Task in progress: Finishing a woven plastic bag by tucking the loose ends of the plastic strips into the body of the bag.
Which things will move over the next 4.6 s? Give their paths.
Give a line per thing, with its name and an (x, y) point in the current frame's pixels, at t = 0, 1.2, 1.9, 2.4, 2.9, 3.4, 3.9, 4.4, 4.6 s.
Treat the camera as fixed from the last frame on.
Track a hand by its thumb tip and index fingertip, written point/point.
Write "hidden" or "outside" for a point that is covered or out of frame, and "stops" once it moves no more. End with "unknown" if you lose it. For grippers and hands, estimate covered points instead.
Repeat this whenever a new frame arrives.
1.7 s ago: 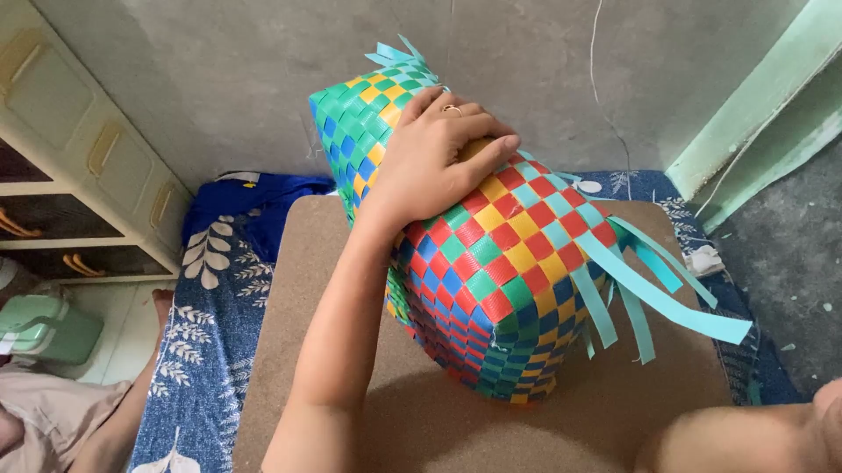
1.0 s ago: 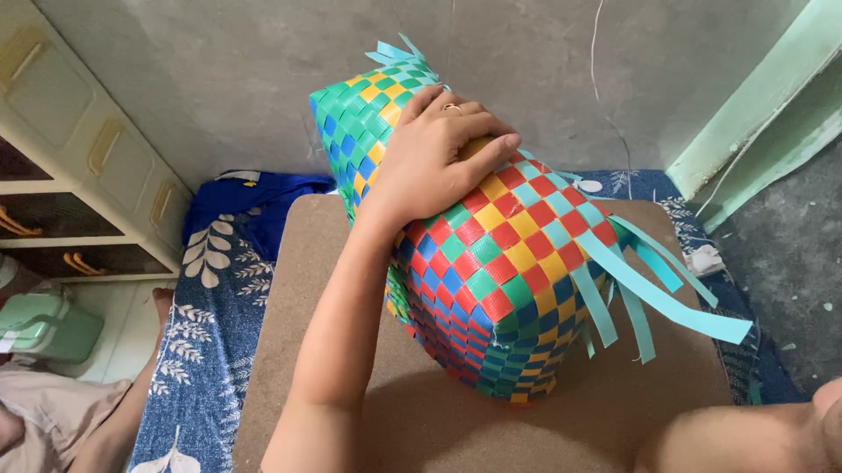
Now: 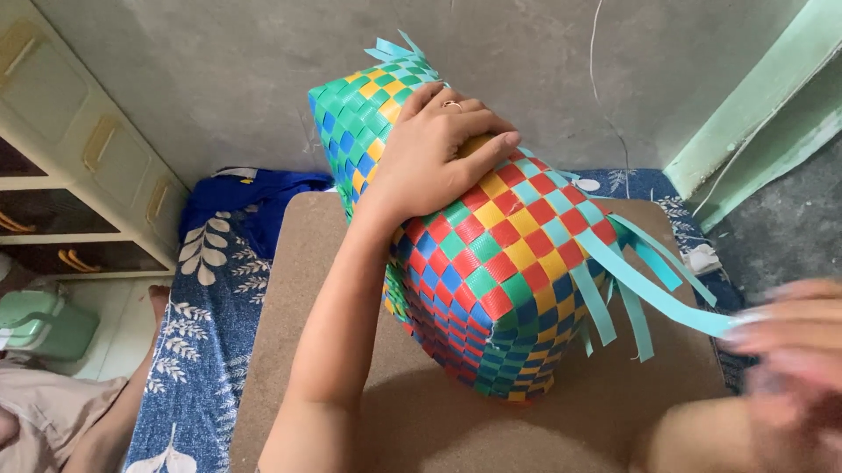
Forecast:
multicolored woven plastic bag: (466, 246) (468, 246) (467, 250) (464, 249) (465, 245) (491, 219) (493, 212) (499, 211) (516, 203)
left hand: (511, 139)/(503, 137) (514, 140)/(506, 137) (511, 139)/(506, 140) (507, 137)/(501, 139) (439, 147)/(458, 121) (356, 141)/(336, 121) (361, 161)/(364, 150) (368, 177)/(371, 192) (377, 170)/(383, 181)
right hand: (707, 396)/(750, 366) (755, 283)/(756, 262) (600, 353)/(634, 315) (596, 301)/(605, 316) (573, 296)/(607, 311) (625, 281)/(645, 284) (617, 335)/(661, 286) (572, 277)/(625, 181) (618, 255)/(661, 168)

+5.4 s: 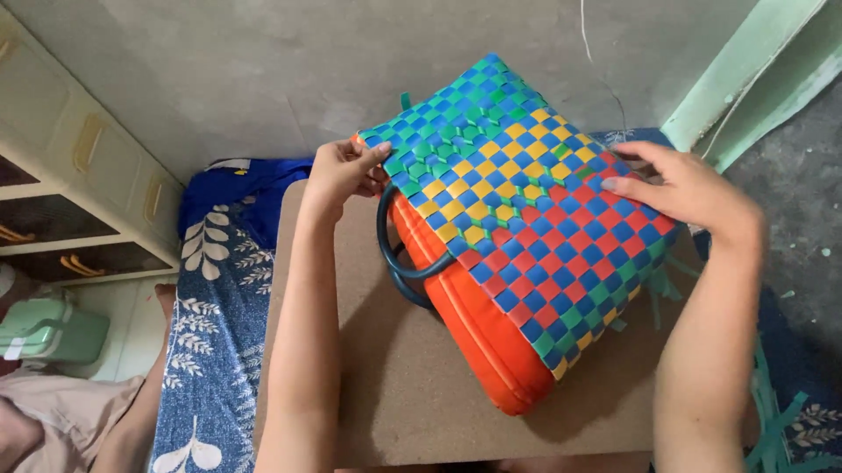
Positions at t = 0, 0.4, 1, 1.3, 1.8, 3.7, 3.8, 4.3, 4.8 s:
multicolored woven plastic bag: (516, 223) (486, 272) (427, 338) (418, 321) (431, 323) (437, 326) (437, 327) (429, 329) (429, 329)
long turquoise plastic strip: hidden hidden hidden hidden hidden hidden (800, 296) (597, 284) (657, 320)
left hand: (387, 147)/(378, 164) (419, 151)/(405, 157) (569, 257)/(553, 231) (567, 246)/(554, 211) (543, 241)/(502, 215) (552, 225)/(554, 206) (561, 232)/(580, 219) (565, 247)/(572, 237) (567, 233)/(570, 218)
right hand: (613, 187)/(620, 156) (586, 312)/(602, 285) outside (458, 406)/(511, 302) (567, 409)/(600, 355) unknown

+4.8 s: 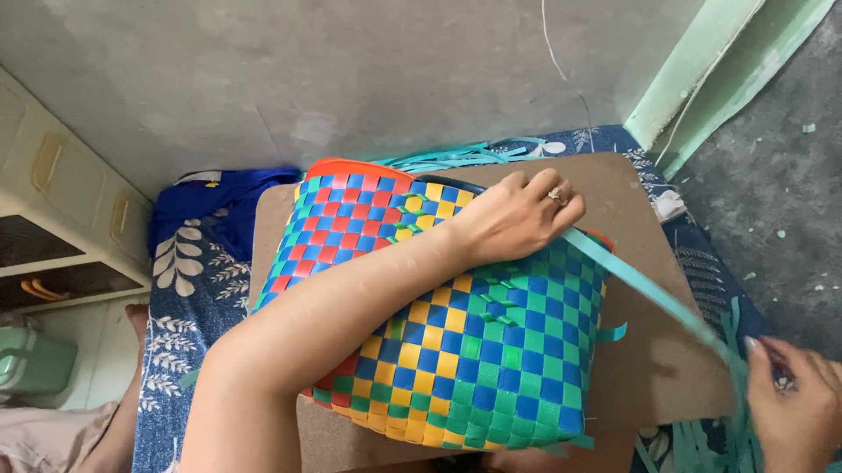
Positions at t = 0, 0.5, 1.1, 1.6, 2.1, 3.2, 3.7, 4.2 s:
long turquoise plastic strip: (651, 292) (685, 258) (613, 252) (653, 275) (615, 278) (619, 273) (622, 273) (621, 267)
left hand: (567, 212)/(569, 198) (575, 216)/(599, 198) (569, 220)/(574, 204) (571, 235)/(552, 207) (575, 263)/(551, 212) (600, 220)/(567, 235) (605, 224)/(568, 226) (594, 220)/(567, 217)
right hand: (760, 353)/(772, 347) (573, 263)/(582, 225) (607, 265)/(613, 244) (657, 283)/(653, 270) (621, 280)/(620, 272) (629, 277)/(626, 273) (629, 275)/(626, 272) (627, 270)/(625, 268)

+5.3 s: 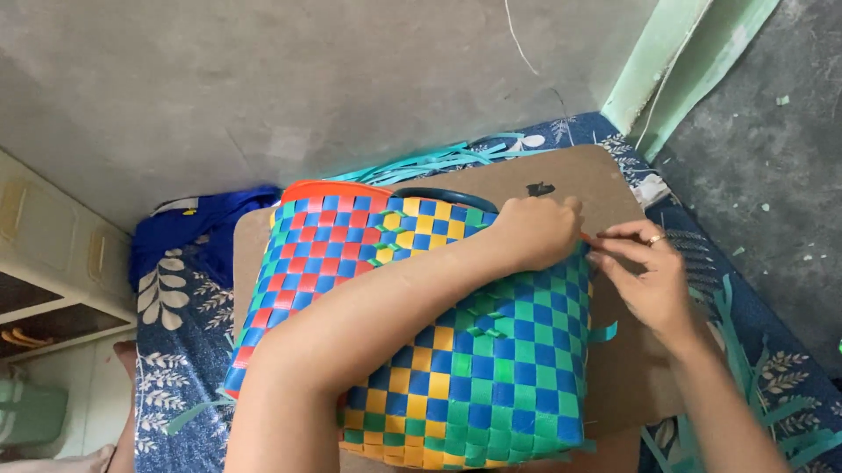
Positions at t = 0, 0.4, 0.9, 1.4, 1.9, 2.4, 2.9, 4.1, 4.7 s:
long turquoise plastic strip: (595, 260) (595, 258) (610, 270) (620, 272) (600, 257) (627, 276) (591, 232) (588, 249) (625, 280)
left hand: (576, 226)/(561, 215) (576, 229)/(564, 216) (581, 230)/(567, 222) (573, 231)/(567, 217) (574, 228)/(566, 219) (577, 231)/(568, 219) (579, 235)/(568, 227) (569, 204)/(565, 215) (586, 194)/(564, 187)
right hand: (599, 262)/(596, 243) (599, 260)/(599, 257) (613, 234)/(611, 241) (605, 263)/(603, 253) (607, 263)/(593, 238) (625, 246)/(626, 242) (603, 249)/(598, 245) (587, 245)/(588, 243) (582, 245)/(577, 235)

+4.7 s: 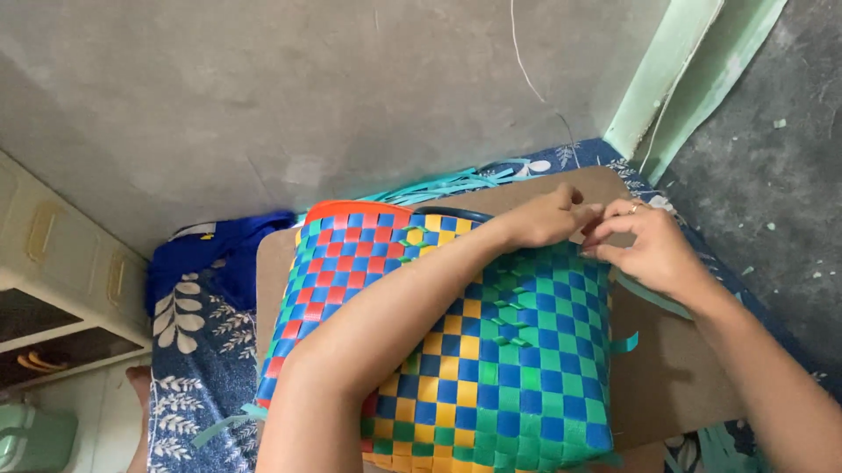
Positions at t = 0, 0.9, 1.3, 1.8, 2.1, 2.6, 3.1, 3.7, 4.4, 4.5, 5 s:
long turquoise plastic strip: (638, 289) (659, 303) (658, 298) (649, 298) (641, 298) (624, 273) (620, 275) (568, 242) (596, 244) stops
left hand: (596, 207)/(574, 200) (575, 206)/(577, 211) (564, 217)/(582, 214) (574, 159)/(581, 190) (570, 176)/(580, 206) (560, 223)/(582, 221) (565, 226)/(577, 226) (568, 211)/(572, 220) (568, 255)/(558, 236) (559, 251)/(547, 235) (556, 243)/(548, 229)
right hand: (593, 256)/(589, 246) (590, 258)/(587, 250) (600, 216)/(593, 214) (581, 246)/(581, 242) (591, 193)/(597, 190) (593, 225)/(586, 220) (599, 242)/(604, 247) (566, 243)/(573, 244) (578, 246)/(583, 250) (572, 242)/(581, 249) (566, 255)/(578, 226)

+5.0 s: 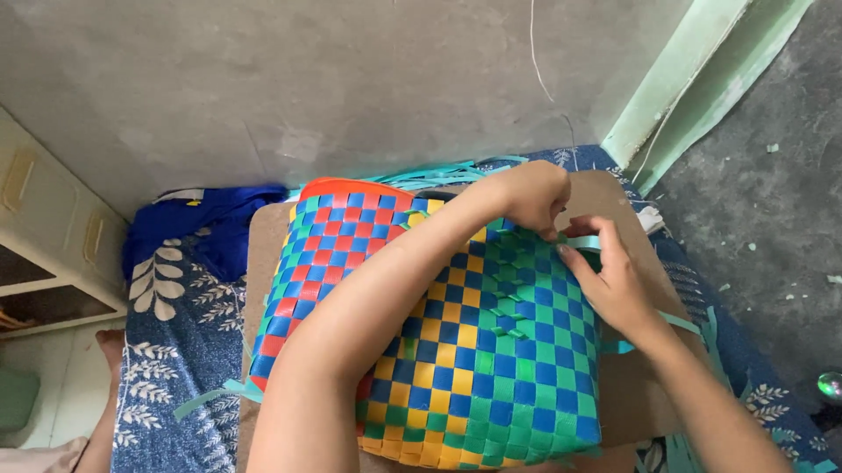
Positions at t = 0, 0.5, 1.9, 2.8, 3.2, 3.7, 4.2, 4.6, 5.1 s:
multicolored woven plastic bag: (432, 326) (432, 325) (427, 307) (438, 313) (435, 319) (423, 309) (421, 298) (422, 293) (429, 287)
long turquoise plastic strip: (584, 243) (536, 220) (559, 132) (550, 212) (533, 222) (525, 217) (535, 220) (542, 225) (548, 230)
left hand: (551, 238)/(545, 224) (490, 192)/(490, 184) (567, 96)/(562, 102) (505, 225)/(490, 213) (497, 256)/(464, 223) (479, 238)/(444, 212) (478, 249)/(443, 205) (487, 260)/(443, 220) (494, 264)/(456, 219)
right hand: (560, 249)/(575, 223) (561, 251)/(558, 234) (581, 150)/(570, 119) (553, 203)/(544, 193) (541, 231)/(539, 216) (524, 225)/(522, 213) (540, 223)/(537, 219) (543, 231)/(543, 222) (526, 230)/(533, 223)

